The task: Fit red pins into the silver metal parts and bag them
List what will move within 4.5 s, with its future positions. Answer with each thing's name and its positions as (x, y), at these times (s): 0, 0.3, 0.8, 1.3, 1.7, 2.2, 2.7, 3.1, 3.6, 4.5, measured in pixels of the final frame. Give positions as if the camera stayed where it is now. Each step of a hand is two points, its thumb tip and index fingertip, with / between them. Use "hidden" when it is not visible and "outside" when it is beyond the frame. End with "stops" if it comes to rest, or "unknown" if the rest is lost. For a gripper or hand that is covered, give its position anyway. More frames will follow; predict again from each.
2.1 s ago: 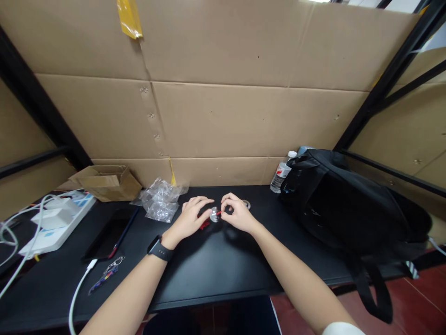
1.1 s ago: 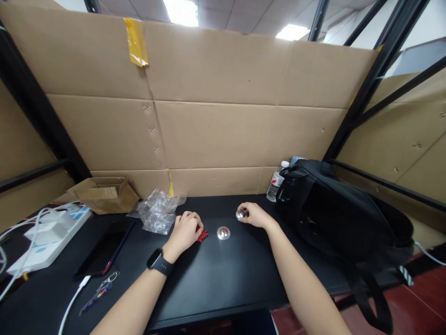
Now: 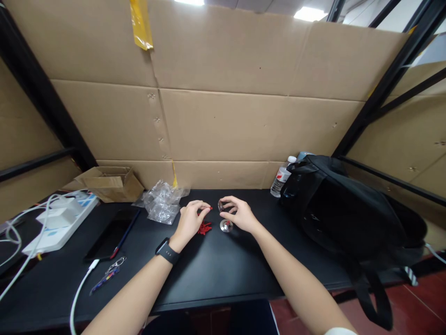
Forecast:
silver metal disc: (222, 206) (215, 209) (214, 209) (215, 210) (216, 211) (216, 211) (216, 213) (218, 215) (225, 214) (224, 213)
red pin: (210, 208) (212, 208) (212, 209) (212, 210) (213, 210) (216, 211) (219, 213) (221, 214) (225, 212) hidden
left hand: (208, 209)/(210, 209) (210, 208)/(212, 210) (211, 209)/(213, 209) (210, 211)/(213, 209) (211, 210)/(213, 209) (212, 211)/(215, 211) (215, 219)/(217, 208) (210, 212)/(212, 206) (201, 216)/(203, 217) (226, 229)/(229, 229)
right hand: (221, 214)/(221, 201) (214, 216)/(217, 203) (214, 218)/(218, 207) (213, 219)/(220, 209) (220, 206)/(217, 211) (218, 212)/(218, 215) (219, 213)/(219, 216) (224, 212)/(224, 213) (239, 206)/(236, 201) (231, 215)/(222, 216)

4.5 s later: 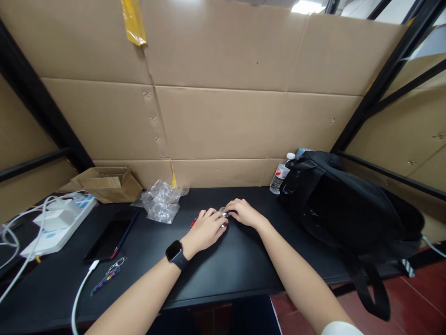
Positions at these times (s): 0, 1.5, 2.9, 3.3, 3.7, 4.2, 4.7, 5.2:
silver metal disc: (224, 222) hidden (229, 194) (237, 195) (239, 211) (236, 216) (225, 215) (225, 206)
silver metal disc: (224, 211) (216, 205) (230, 194) (238, 194) (240, 210) (236, 215) (226, 214) (225, 206)
left hand: (225, 227)/(229, 227) (210, 205)/(212, 205) unknown
right hand: (231, 213)/(222, 214) (220, 203)/(218, 206) (228, 200)/(228, 187) (235, 196)/(235, 184) (236, 221)/(235, 214) (234, 225)/(235, 220) (232, 218)/(228, 215) (225, 211)/(227, 206)

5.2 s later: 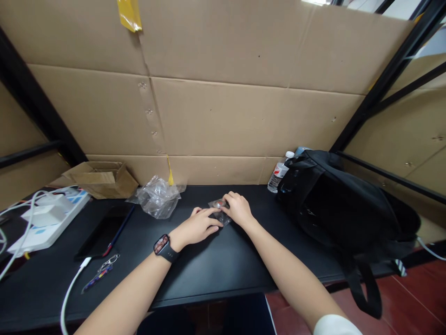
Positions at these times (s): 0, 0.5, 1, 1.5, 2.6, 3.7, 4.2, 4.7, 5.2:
silver metal disc: (222, 204) (221, 205) (218, 206) (220, 212) (221, 214) (201, 196) (194, 192) stops
silver metal disc: (222, 204) (221, 205) (219, 206) (220, 212) (221, 214) (202, 196) (194, 192) stops
small clear plastic bag: (220, 210) (223, 211) (218, 205) (220, 210) (221, 213) (201, 196) (192, 190) stops
left hand: (216, 226)/(223, 227) (213, 214)/(214, 215) (208, 208)/(209, 203) (213, 214)/(217, 212) (211, 214)/(214, 210) (205, 205)/(207, 197) (197, 196)/(196, 190) (197, 205)/(201, 205) (198, 208)/(198, 211)
right hand: (222, 208)/(224, 204) (230, 214)/(228, 211) (227, 207)/(225, 198) (226, 218)/(220, 211) (231, 213)/(226, 208) (229, 205)/(228, 199) (234, 203)/(234, 198) (240, 210)/(236, 201) (243, 209)/(239, 202)

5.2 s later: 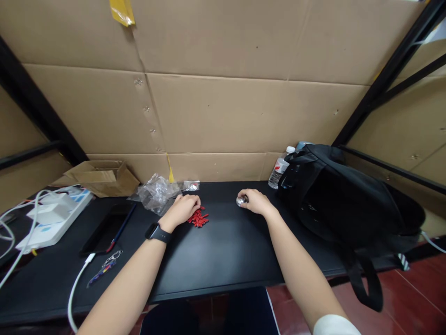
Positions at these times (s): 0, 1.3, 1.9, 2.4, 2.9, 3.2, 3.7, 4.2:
silver metal disc: (241, 200) (214, 199) stops
left hand: (199, 205)/(199, 208) (210, 200)/(212, 203) stops
right hand: (243, 205)/(240, 199) (214, 210)/(217, 193) (213, 210)/(216, 194) (212, 211)/(215, 195) (215, 209)/(217, 193) (215, 210)/(218, 192) (213, 211)/(218, 198) (217, 202)/(214, 204)

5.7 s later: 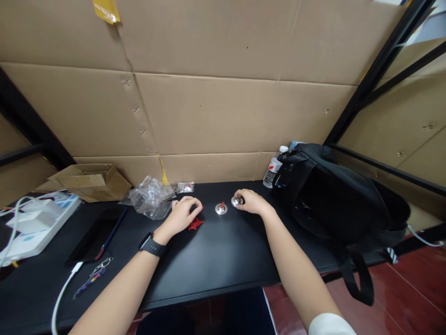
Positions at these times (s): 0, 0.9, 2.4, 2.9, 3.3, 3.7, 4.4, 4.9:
silver metal disc: (221, 208) (221, 208) (221, 208) (220, 208) (220, 210) (213, 200) (210, 204) (218, 196)
silver metal disc: (237, 201) (210, 199) (206, 212) (206, 210) (208, 208) (207, 202) (209, 204) (217, 196)
red pin: hidden hidden hidden (207, 211) (205, 206) (204, 202) (204, 203) (212, 196)
left hand: (201, 208)/(201, 210) (202, 203)/(203, 203) (207, 210)/(209, 205) (207, 211)/(209, 210) (206, 208)/(207, 209) (202, 203)/(204, 204) (201, 205)/(203, 200) (167, 209)/(167, 213)
right hand: (239, 208)/(235, 198) (214, 206)/(212, 193) (212, 210)/(211, 212) (221, 208)/(219, 203) (224, 209)/(222, 211) (217, 200)/(217, 201) (211, 202)/(209, 195) (219, 195)/(216, 188)

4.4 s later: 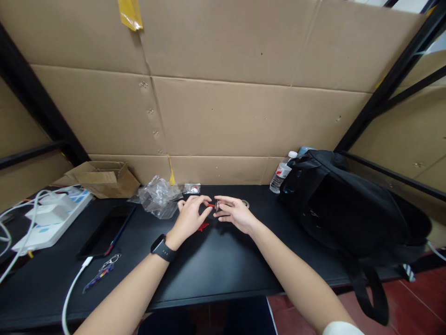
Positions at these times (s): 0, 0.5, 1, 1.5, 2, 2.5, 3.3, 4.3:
silver metal disc: (217, 207) (225, 199) (233, 193) (237, 207) (229, 211) (220, 214) (215, 204) (219, 206)
silver metal disc: (216, 207) (224, 199) (232, 193) (235, 208) (229, 212) (219, 215) (215, 204) (218, 206)
small clear plastic bag: hidden (174, 196) (217, 199) (217, 206) (216, 207) (215, 207) (216, 211) (218, 206)
red pin: (211, 206) (219, 199) (227, 191) hidden hidden hidden hidden hidden
left hand: (208, 207)/(210, 203) (174, 210)/(174, 213) (215, 211)/(215, 214) (219, 223)/(224, 219) (216, 227)/(225, 223) (216, 230)/(224, 225) (205, 211)/(214, 209) (211, 209)/(210, 199)
right hand: (219, 205)/(216, 198) (227, 198)/(223, 191) (233, 193)/(232, 184) (234, 216)/(230, 205) (228, 223)/(225, 209) (224, 215)/(223, 204) (228, 204)/(223, 203) (228, 209)/(224, 198)

